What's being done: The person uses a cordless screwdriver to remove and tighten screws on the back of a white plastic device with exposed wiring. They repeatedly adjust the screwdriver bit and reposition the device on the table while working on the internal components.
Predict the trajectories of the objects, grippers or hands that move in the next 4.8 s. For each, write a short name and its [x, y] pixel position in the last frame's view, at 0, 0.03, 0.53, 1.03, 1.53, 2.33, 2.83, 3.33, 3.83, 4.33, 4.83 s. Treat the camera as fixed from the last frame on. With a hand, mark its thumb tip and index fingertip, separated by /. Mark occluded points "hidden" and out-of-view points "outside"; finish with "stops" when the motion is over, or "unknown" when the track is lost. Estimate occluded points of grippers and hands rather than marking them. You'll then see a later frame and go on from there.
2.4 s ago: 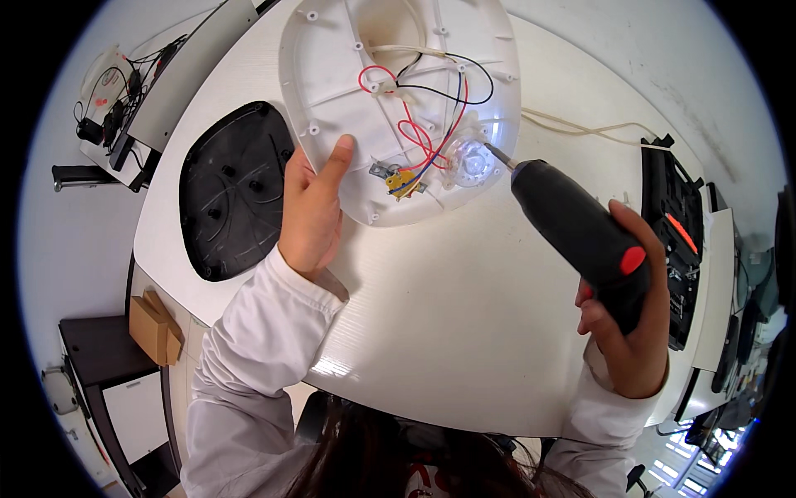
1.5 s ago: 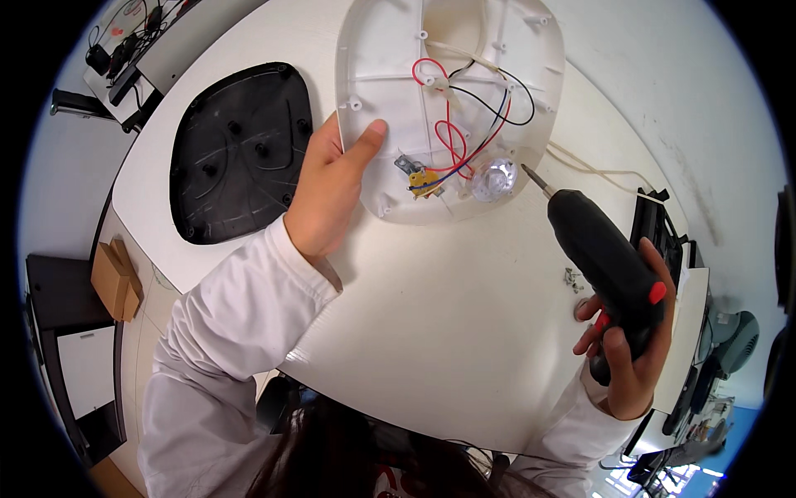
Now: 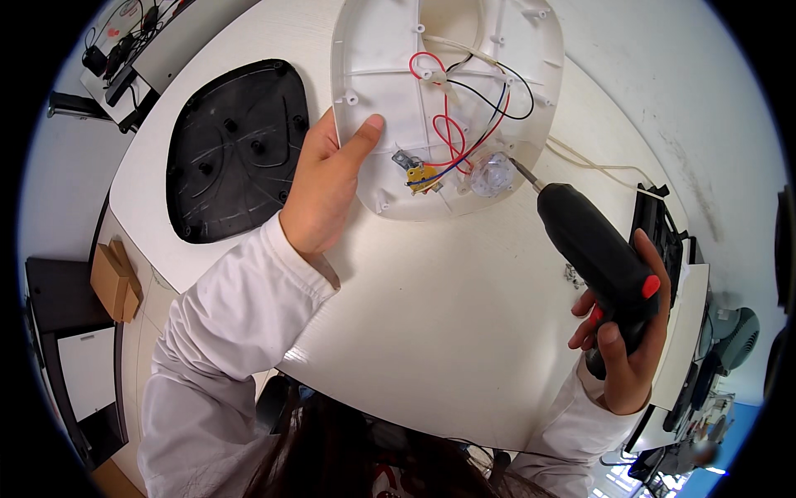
black and red cordless screwdriver: [599, 259] [600, 259] [600, 260] [589, 264] [590, 263] [583, 266] [587, 265] [617, 311] [556, 379] [571, 414] [626, 428]
short gray screwdriver bit: [522, 171] [522, 171] [523, 171] [520, 168] [521, 169] [519, 169] [520, 170] [556, 210] [483, 336] [488, 347] [531, 324]
left hand: [380, 112]/[394, 106] [380, 113]/[394, 106] [381, 113]/[396, 104] [380, 114]/[395, 104] [380, 114]/[396, 108] [381, 114]/[398, 107] [381, 115]/[394, 106] [363, 127]/[336, 80] [457, 333]/[486, 318] [464, 347]/[478, 346] [514, 317]/[529, 312]
right hand: [600, 321]/[634, 238] [600, 321]/[634, 238] [602, 321]/[635, 239] [577, 326]/[627, 246] [579, 329]/[624, 248] [573, 334]/[624, 246] [578, 331]/[624, 243] [629, 362]/[640, 292] [582, 418]/[571, 353] [598, 445]/[585, 402] [624, 448]/[624, 427]

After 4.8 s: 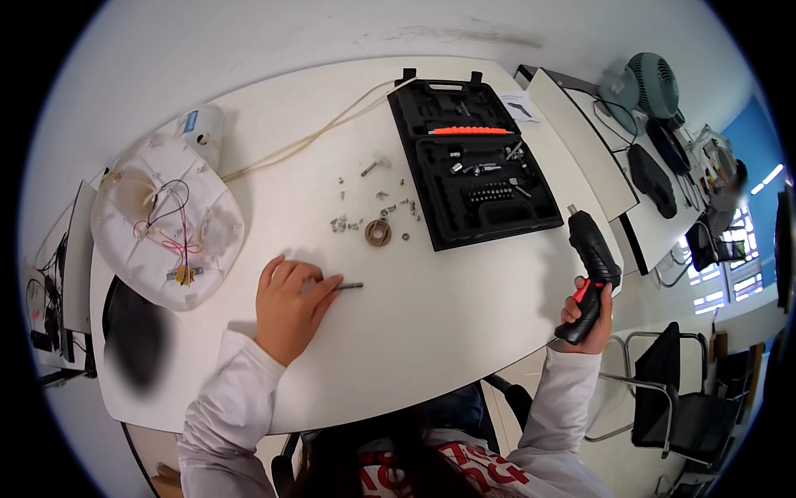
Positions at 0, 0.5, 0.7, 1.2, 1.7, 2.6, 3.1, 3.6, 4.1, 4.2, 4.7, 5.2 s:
black and red cordless screwdriver: [593, 268] [590, 264] [584, 258] [581, 256] [582, 257] [555, 279] [541, 275] [538, 281] [524, 283] [519, 286] [494, 288] [432, 249]
short gray screwdriver bit: [351, 286] [472, 197] [464, 169] hidden hidden hidden hidden hidden hidden hidden hidden hidden
long black screwdriver bit with silver holder: [520, 189] [520, 189] [520, 189] [520, 189] [524, 190] [499, 209] [477, 230] [466, 246] [445, 252] [437, 258] [400, 276] [299, 217]
left hand: [332, 294]/[336, 281] [456, 206]/[451, 200] [453, 171]/[449, 165] [503, 182]/[498, 174] [510, 186]/[504, 179] [481, 208]/[485, 199] [468, 240]/[472, 229] [469, 255]/[476, 248] [447, 264]/[454, 256] [441, 268]/[447, 258] [395, 285]/[396, 270] [148, 283]/[119, 264]
right hand: [611, 284]/[590, 268] [603, 280]/[584, 268] [598, 277]/[579, 266] [596, 275]/[576, 264] [596, 276]/[576, 262] [586, 297]/[553, 275] [575, 296]/[537, 277] [574, 298]/[532, 277] [562, 301]/[518, 282] [560, 304]/[518, 279] [543, 297]/[495, 284] [467, 294]/[455, 215]

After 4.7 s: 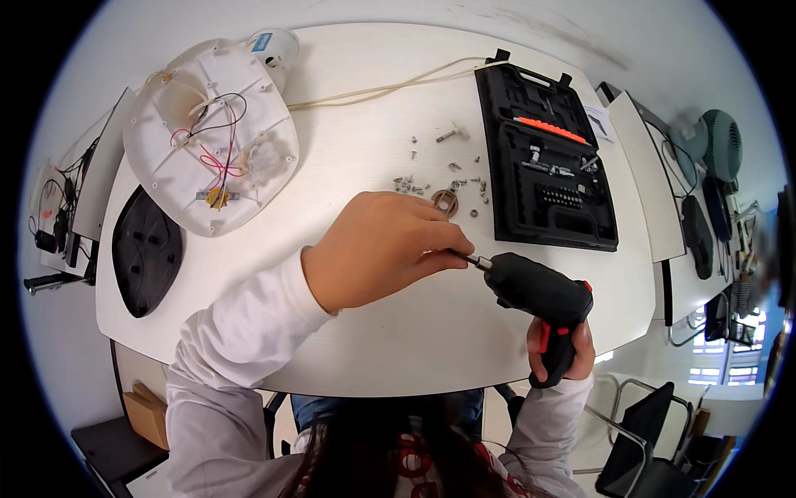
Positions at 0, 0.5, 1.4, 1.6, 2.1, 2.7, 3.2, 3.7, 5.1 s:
black and red cordless screwdriver: [545, 295] [509, 237] [382, 182] [383, 185] [386, 186] [379, 188] [378, 191] [372, 173] [363, 171]
long black screwdriver bit with silver holder: [463, 256] [374, 163] [292, 150] [293, 152] [293, 151] [289, 151] [286, 152] [278, 148] [272, 147]
left hand: [452, 264]/[460, 249] [172, 199]/[143, 171] [202, 223]/[184, 190] stops
right hand: [591, 318]/[545, 290] [550, 296]/[534, 208] [356, 216]/[436, 158] [358, 219]/[439, 158] [372, 221]/[442, 150] [357, 233]/[433, 161] [393, 273]/[415, 141] [400, 251]/[393, 133] [361, 232]/[406, 134]

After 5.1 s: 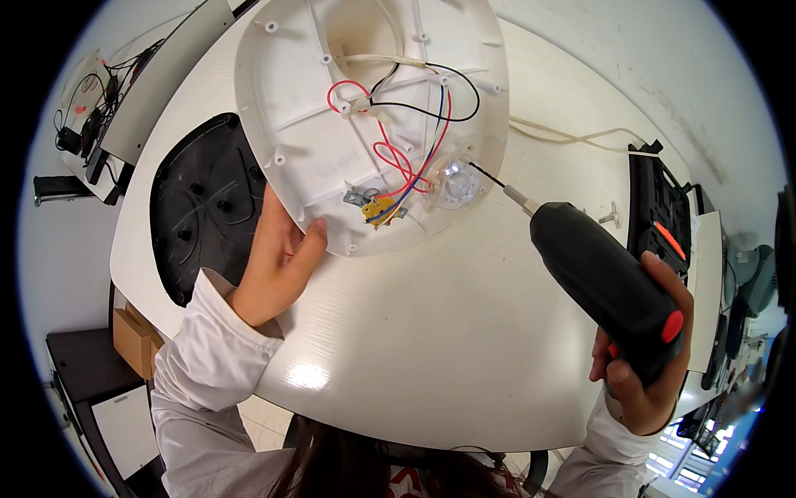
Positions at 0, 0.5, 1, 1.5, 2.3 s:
black and red cordless screwdriver: [606, 284] [603, 285] [623, 273] stops
long black screwdriver bit with silver holder: [498, 182] [499, 180] [520, 175] [528, 173] [528, 178]
left hand: [324, 222]/[306, 155] [333, 221]/[305, 143] [343, 223]/[324, 152] unknown
right hand: [606, 363]/[645, 262] [606, 357]/[643, 261] [639, 334]/[664, 251] [644, 343]/[672, 255] [627, 351]/[680, 251]

